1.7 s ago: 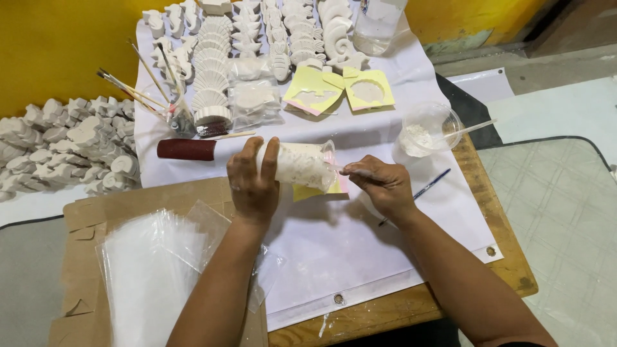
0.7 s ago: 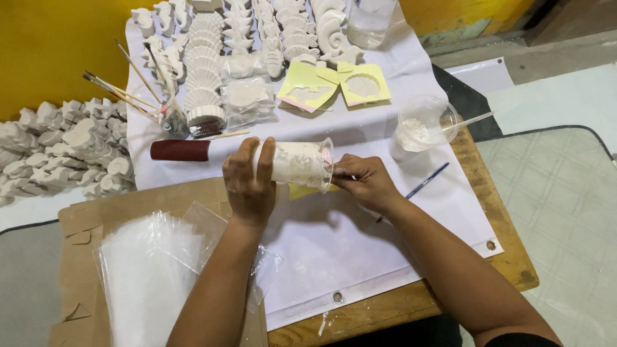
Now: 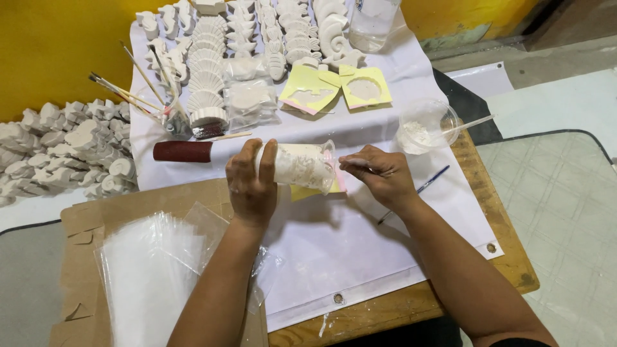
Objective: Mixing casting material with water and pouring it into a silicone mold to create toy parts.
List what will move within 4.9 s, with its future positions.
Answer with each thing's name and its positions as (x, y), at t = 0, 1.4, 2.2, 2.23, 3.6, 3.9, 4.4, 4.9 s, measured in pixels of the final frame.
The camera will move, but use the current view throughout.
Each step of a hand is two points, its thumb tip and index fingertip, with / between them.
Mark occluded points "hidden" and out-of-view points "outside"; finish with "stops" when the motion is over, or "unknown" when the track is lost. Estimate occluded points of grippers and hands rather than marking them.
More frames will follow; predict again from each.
left hand: (270, 152)/(275, 143) (260, 150)/(263, 144) stops
right hand: (343, 167)/(341, 163) (353, 177)/(349, 177) (352, 164)/(348, 161) (350, 163)/(346, 160) (351, 176)/(346, 171) (370, 166)/(366, 166) (372, 162)/(369, 164) (369, 166)/(366, 165)

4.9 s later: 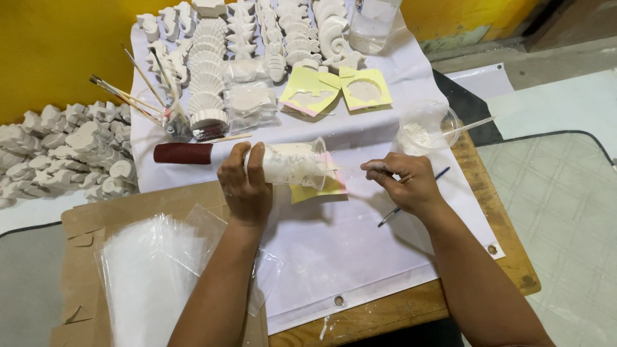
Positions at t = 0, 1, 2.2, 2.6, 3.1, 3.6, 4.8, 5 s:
plastic cup of plaster mix: (289, 164) (288, 163) (270, 166) (268, 167) (276, 173) (273, 165) stops
clear plastic spoon coated in plaster: (343, 168) (348, 171) (350, 165) (349, 165) (333, 187) (340, 175) (341, 173) (349, 164)
left hand: (261, 153)/(262, 148) (261, 151)/(259, 147) (253, 149)/(240, 145) (255, 149)/(234, 145) (254, 152)/(246, 150) stops
right hand: (369, 170)/(367, 169) (376, 170)/(373, 168) (382, 166)/(379, 166) (384, 170)/(379, 165) (361, 189)/(357, 184) (365, 179)/(362, 177) (370, 174)/(365, 170) (380, 170)/(374, 163)

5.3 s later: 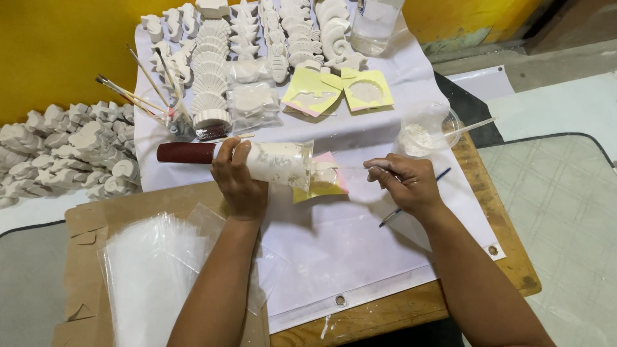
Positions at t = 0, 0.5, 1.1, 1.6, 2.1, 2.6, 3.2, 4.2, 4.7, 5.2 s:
plastic cup of plaster mix: (276, 164) (277, 164) (275, 163) (274, 161) (275, 160) (273, 159) (271, 151) (243, 132) (250, 136) (279, 151)
clear plastic spoon coated in plaster: (344, 168) (344, 175) (343, 175) (344, 167) (346, 171) (346, 177) (350, 172) (349, 171) (348, 165) (299, 145)
left hand: (257, 150)/(251, 148) (252, 152)/(250, 149) (251, 151)/(247, 148) (250, 150)/(247, 146) (252, 150)/(248, 144) (249, 151)/(246, 144) (253, 153)/(237, 141) (278, 154)/(225, 143) (277, 162)/(237, 149) (292, 177)/(255, 151)
right hand: (373, 170)/(366, 167) (373, 171)/(368, 170) (371, 171)/(365, 173) (371, 169)/(367, 170) (373, 170)/(369, 171) (376, 176)/(372, 177) (375, 169)/(371, 169) (375, 163)/(370, 164) (379, 162)/(375, 162) (323, 133)/(323, 92)

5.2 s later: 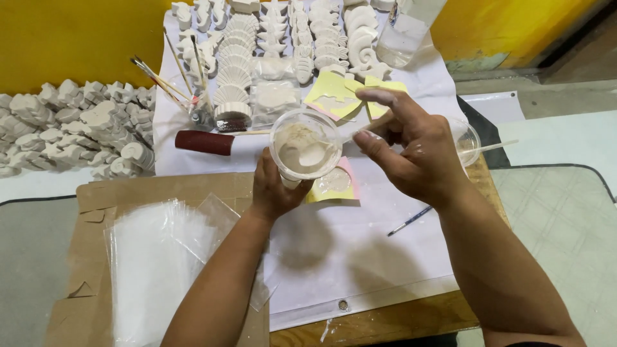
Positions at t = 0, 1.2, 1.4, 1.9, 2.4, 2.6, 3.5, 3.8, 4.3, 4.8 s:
plastic cup of plaster mix: (302, 149) (498, 193) (484, 188) (483, 191) (483, 188) (484, 186) (486, 188) (486, 188) (486, 188) (489, 183)
clear plastic spoon coated in plaster: (335, 145) (525, 202) (518, 195) (509, 197) (505, 192) (498, 192) (473, 141) (463, 132) (463, 131) (470, 132)
left hand: (312, 176)/(279, 147) (314, 178)/(310, 157) stops
right hand: (362, 136)/(367, 95) (481, 196)/(558, 192) (471, 187)/(534, 188) (456, 190)/(530, 187) (446, 192)/(522, 185) (446, 193)/(545, 190) (460, 157)/(458, 163) (463, 153)/(462, 162) (455, 159)/(458, 158) (469, 184)/(498, 188)

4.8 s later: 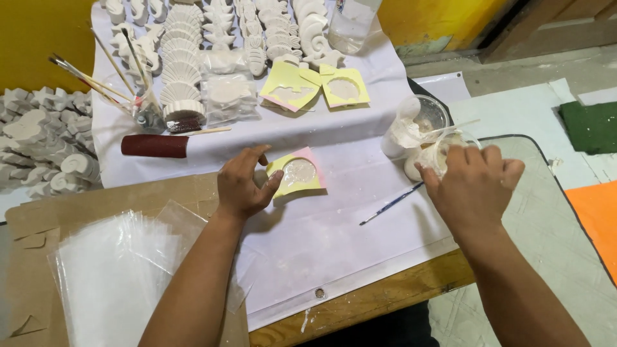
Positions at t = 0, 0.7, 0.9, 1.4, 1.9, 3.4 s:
left hand: (279, 172)/(270, 149) (279, 172)/(270, 150) (278, 172)/(269, 151) (281, 173)/(271, 153) (277, 165)/(270, 153) (275, 168)/(281, 166)
right hand: (424, 162)/(450, 163) (434, 179)/(451, 169) (438, 173)/(446, 177) (428, 177)/(450, 167) (391, 180)/(396, 174) (322, 166)/(322, 173)

